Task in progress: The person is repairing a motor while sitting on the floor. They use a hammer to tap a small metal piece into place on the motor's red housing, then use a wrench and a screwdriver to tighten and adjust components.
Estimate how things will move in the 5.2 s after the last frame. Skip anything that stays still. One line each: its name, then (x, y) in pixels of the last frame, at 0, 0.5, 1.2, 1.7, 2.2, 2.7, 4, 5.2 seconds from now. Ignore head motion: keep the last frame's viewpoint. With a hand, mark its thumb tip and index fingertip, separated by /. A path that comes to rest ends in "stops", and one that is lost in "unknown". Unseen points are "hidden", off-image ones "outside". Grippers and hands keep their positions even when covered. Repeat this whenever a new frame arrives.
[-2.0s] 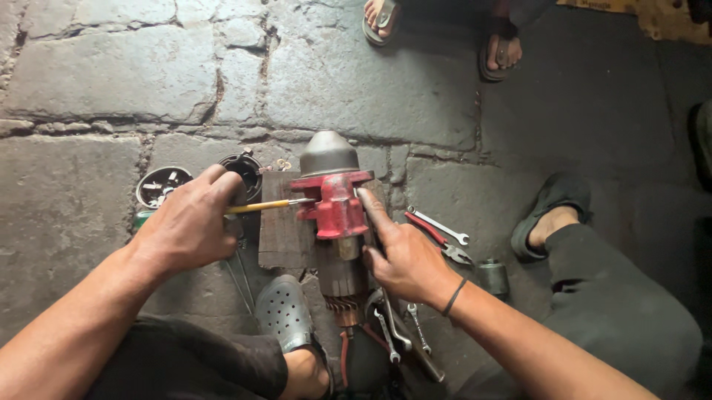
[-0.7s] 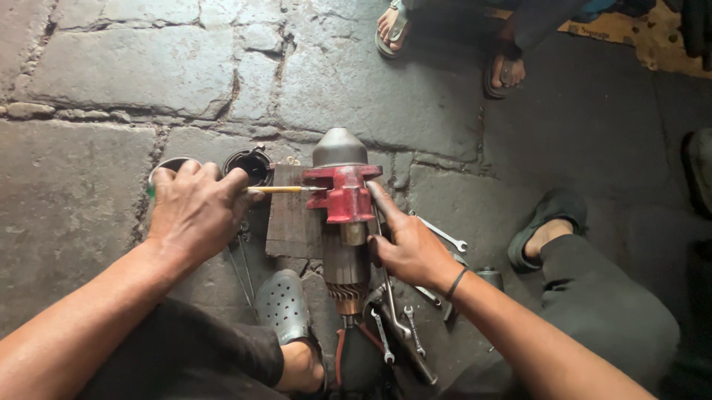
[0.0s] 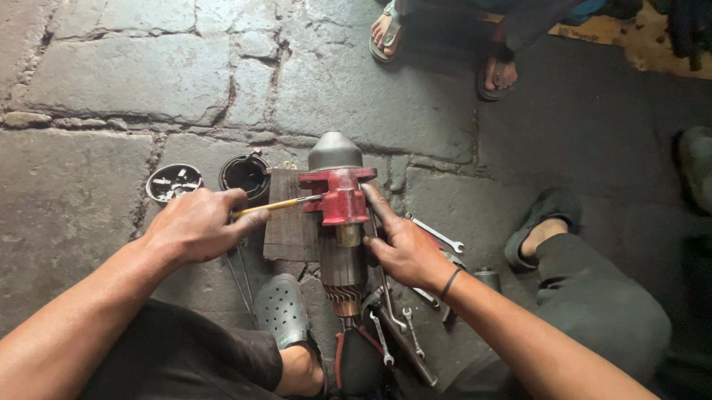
yellow screwdriver with green handle: (249, 211) (240, 199) (240, 201) (238, 205) (239, 199) (240, 195) (239, 198) (240, 208)
left hand: (259, 218)/(234, 210) (233, 208)/(231, 193) (229, 218)/(218, 198) (226, 220)/(217, 195) (232, 207)/(225, 192) (237, 210)/(223, 190) (237, 211)/(220, 198) (238, 220)/(225, 210)

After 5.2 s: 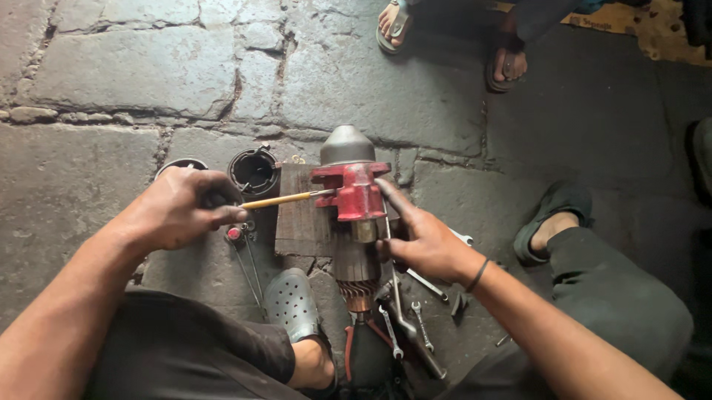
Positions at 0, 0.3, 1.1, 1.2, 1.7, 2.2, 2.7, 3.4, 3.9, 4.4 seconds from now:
yellow screwdriver with green handle: (249, 206) (248, 207) (248, 204) (247, 209) (244, 208) (256, 207) (249, 210) (235, 219) (237, 221) (253, 209)
long steel ring wrench: (393, 260) (392, 261) (387, 252) (385, 253) (384, 254) (387, 266) (394, 253) (391, 258) (415, 224) (401, 208)
left hand: (247, 217)/(233, 208) (246, 224)/(231, 202) (241, 210)/(225, 208) (241, 210)/(226, 209) (240, 207)/(227, 206) (248, 207)/(233, 208) (245, 217)/(232, 217) (227, 228)/(222, 220) (237, 234)/(226, 223) (248, 218)/(229, 205)
right hand: (382, 247)/(376, 174) (387, 248)/(378, 178) (383, 253)/(378, 177) (381, 253)/(377, 177) (378, 253)/(374, 177) (383, 245)/(376, 177) (393, 241)/(383, 178) (394, 234)/(397, 183) (394, 191)/(388, 201) (379, 189)/(377, 192)

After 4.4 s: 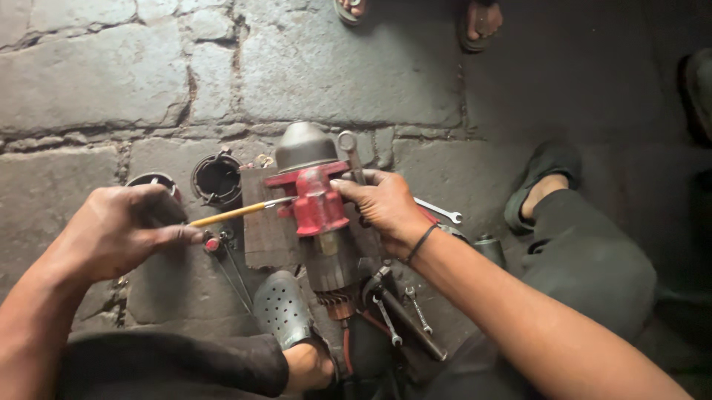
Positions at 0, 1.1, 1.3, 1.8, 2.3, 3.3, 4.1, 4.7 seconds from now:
yellow screwdriver with green handle: (202, 222) (201, 223) (197, 223) (200, 226) (183, 244) (175, 238) (148, 236) (226, 197)
long steel ring wrench: (363, 200) (366, 208) (368, 214) (375, 213) (366, 212) (367, 218) (382, 212) (389, 229)
left hand: (196, 233)/(176, 221) (194, 233)/(179, 226) (192, 232)/(178, 225) (192, 232)/(177, 223) (180, 250)/(167, 242) (169, 247)/(160, 236) (146, 249)/(139, 230) (259, 215)/(265, 219)
right hand: (335, 184)/(336, 185) (329, 186)/(329, 187) (333, 182)/(333, 185) (340, 184)/(336, 183) (332, 189)/(329, 192) (329, 189)/(327, 194) (361, 186)/(351, 186) (348, 194)/(329, 189)

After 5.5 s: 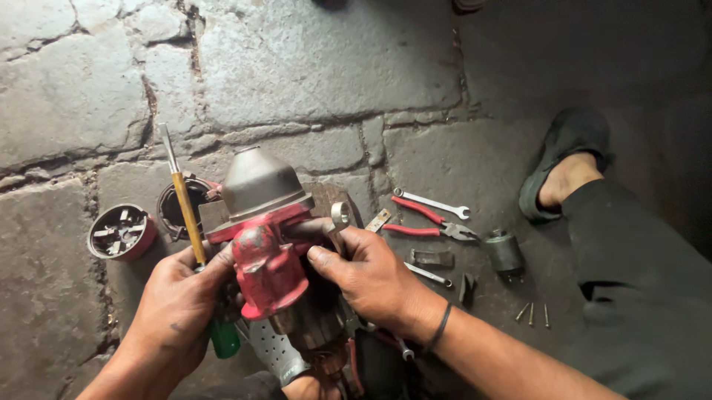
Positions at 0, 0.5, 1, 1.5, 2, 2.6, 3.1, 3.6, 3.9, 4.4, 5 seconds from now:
yellow screwdriver with green handle: (197, 244) (206, 247) (211, 248) (213, 249) (214, 241) (166, 241) (178, 220) (181, 206) (201, 208) (261, 178) (134, 148)
long steel ring wrench: (367, 280) (371, 289) (375, 288) (360, 285) (320, 294) (353, 288) (389, 284) (403, 276) (420, 270) (456, 214) (350, 260)
small metal pivot bolt: hidden hidden hidden hidden hidden (212, 229) (232, 212) (234, 213) (265, 219) (329, 206) (213, 159)
left hand: (234, 246)/(252, 245) (235, 244)/(250, 245) (235, 252)/(248, 245) (249, 242)/(255, 244) (243, 231)/(257, 227) (188, 232)/(192, 230) (217, 218)/(217, 208) (221, 217)/(218, 214) (247, 219)/(247, 218) (308, 214)/(305, 198) (204, 168)/(202, 156)
right hand: (311, 253)/(286, 239) (311, 263)/(287, 242) (316, 262)/(291, 241) (304, 270)/(293, 242) (252, 312)/(278, 241) (278, 298)/(289, 239) (362, 254)/(348, 228) (364, 236)/(349, 224) (379, 217)/(373, 218) (392, 205)/(393, 181) (349, 270)/(337, 255)

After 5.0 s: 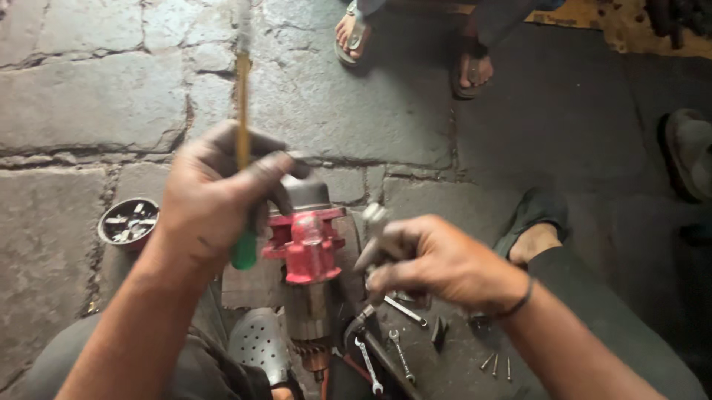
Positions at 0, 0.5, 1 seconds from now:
yellow screwdriver with green handle: (243, 140) (305, 197) (321, 197)
long steel ring wrench: (376, 261) (424, 242) (440, 248)
small metal pivot bolt: (295, 159) (357, 226) (370, 225)
left hand: (288, 164)/(286, 156) (338, 234)/(338, 219) (353, 237)/(348, 223)
right hand: (376, 269)/(365, 258) (374, 245)/(375, 222) (388, 239)/(381, 215)

